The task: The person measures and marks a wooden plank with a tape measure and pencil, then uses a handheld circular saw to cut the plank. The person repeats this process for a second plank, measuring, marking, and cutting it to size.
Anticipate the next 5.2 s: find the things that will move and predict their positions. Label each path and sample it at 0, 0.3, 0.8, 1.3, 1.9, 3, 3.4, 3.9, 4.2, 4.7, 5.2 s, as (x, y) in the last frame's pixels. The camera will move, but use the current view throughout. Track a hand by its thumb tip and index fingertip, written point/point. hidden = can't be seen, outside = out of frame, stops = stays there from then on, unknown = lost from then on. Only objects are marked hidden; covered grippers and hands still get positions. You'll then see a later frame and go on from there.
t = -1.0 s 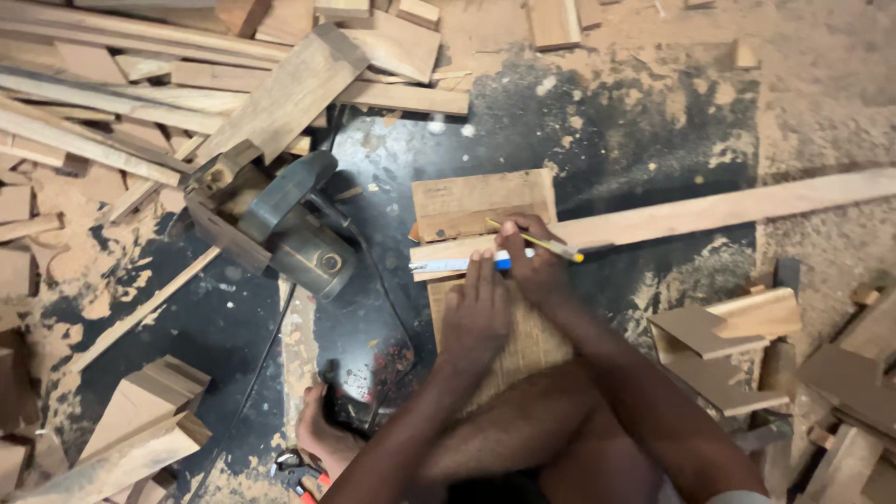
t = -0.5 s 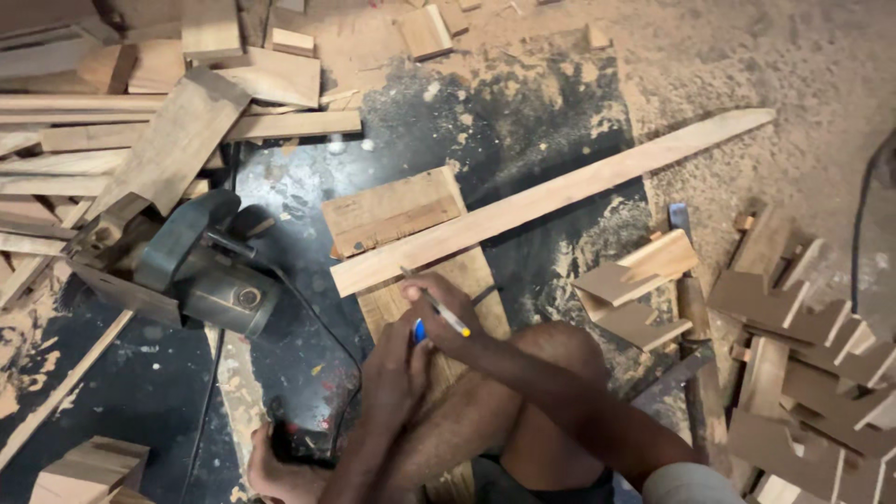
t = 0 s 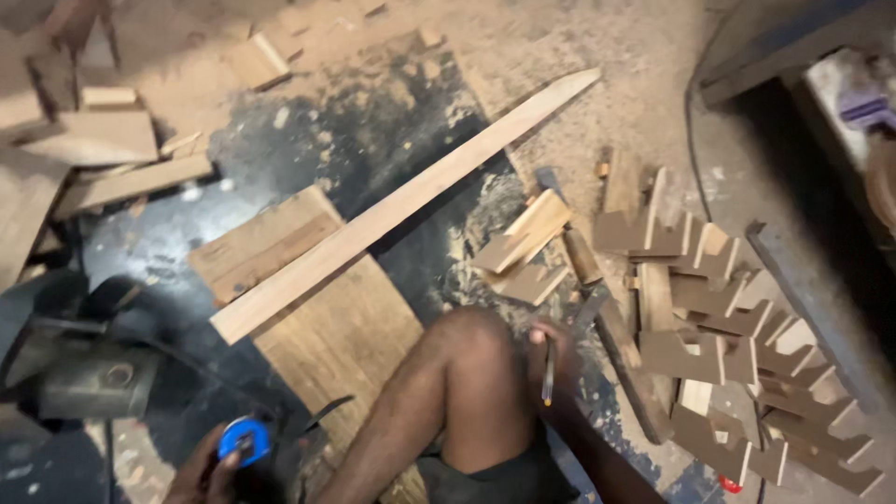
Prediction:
yellow pencil: (549, 371) (555, 390) (586, 409) (389, 343) (342, 276) (347, 267) stops
metal try square: (584, 319) (577, 335) (596, 335) (326, 272) (280, 258) (268, 249) (268, 249) (266, 250) (264, 250) (261, 251) (258, 242)
left hand: (243, 433)/(231, 403) (245, 420)/(230, 394) (219, 439)/(203, 425) (361, 332)/(375, 317) (313, 289)/(312, 279) (298, 292)/(311, 285) (298, 292)/(312, 286) (295, 294)/(313, 288) (294, 296)/(313, 291) (314, 314)/(288, 294) (326, 296)/(301, 270)
right hand: (526, 336)/(531, 323) (531, 370)/(574, 342) (556, 379)/(577, 378) (368, 353)/(356, 293) (345, 286)/(314, 269) (346, 297)/(322, 266) (344, 299)/(323, 267) (344, 302)/(322, 269) (342, 303)/(321, 269) (342, 304)/(321, 269) (344, 292)/(320, 265)

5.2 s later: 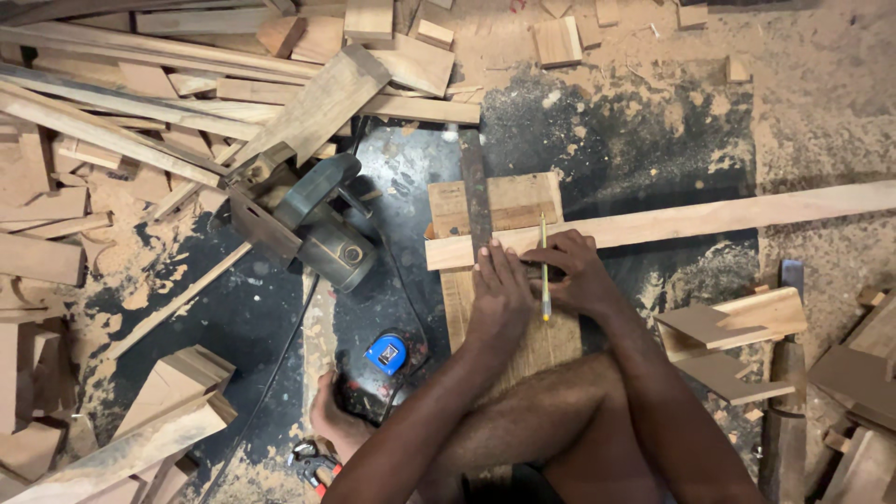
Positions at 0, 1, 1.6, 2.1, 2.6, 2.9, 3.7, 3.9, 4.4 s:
yellow pencil: (545, 267) (482, 219) (471, 207) (510, 210) (544, 281) (580, 316) hidden hidden hidden
metal try square: (477, 206) (475, 192) (473, 178) (476, 199) (482, 217) (526, 227) hidden hidden hidden
left hand: (514, 282)/(506, 249) (509, 281)/(505, 252) (510, 283)/(506, 258) (509, 281)/(503, 251) (509, 296)/(505, 263) (524, 328)/(533, 291) (462, 354)/(459, 339) (396, 326)/(382, 305) (322, 205)/(302, 180)
right hand: (530, 287)/(523, 253) (462, 240)/(480, 237) (458, 226)/(474, 222) (492, 220)/(493, 216) (534, 297)/(530, 264) (574, 327)/(575, 292) outside outside/(677, 488) (547, 496)/(571, 456)

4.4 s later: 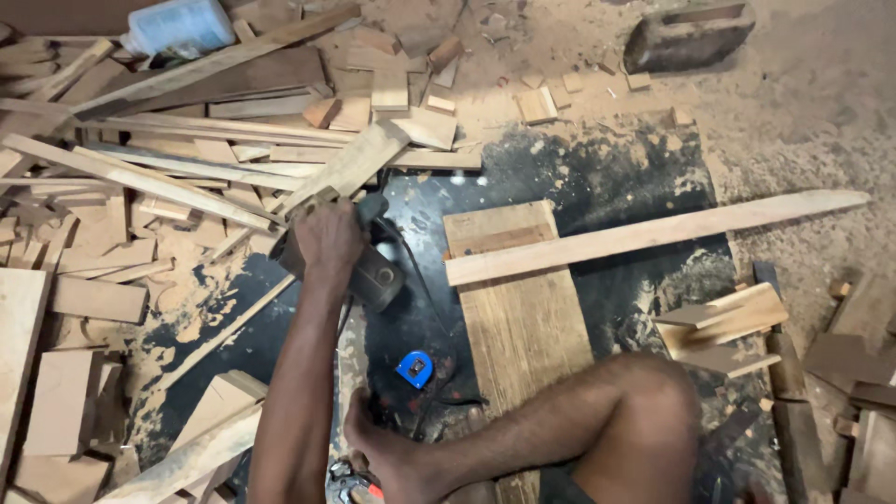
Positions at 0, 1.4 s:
handheld circular saw: (343, 252) (535, 332)
left hand: (363, 229)/(348, 210) (434, 348)/(417, 327)
right hand: (581, 478)/(597, 431) (579, 328)/(578, 324)

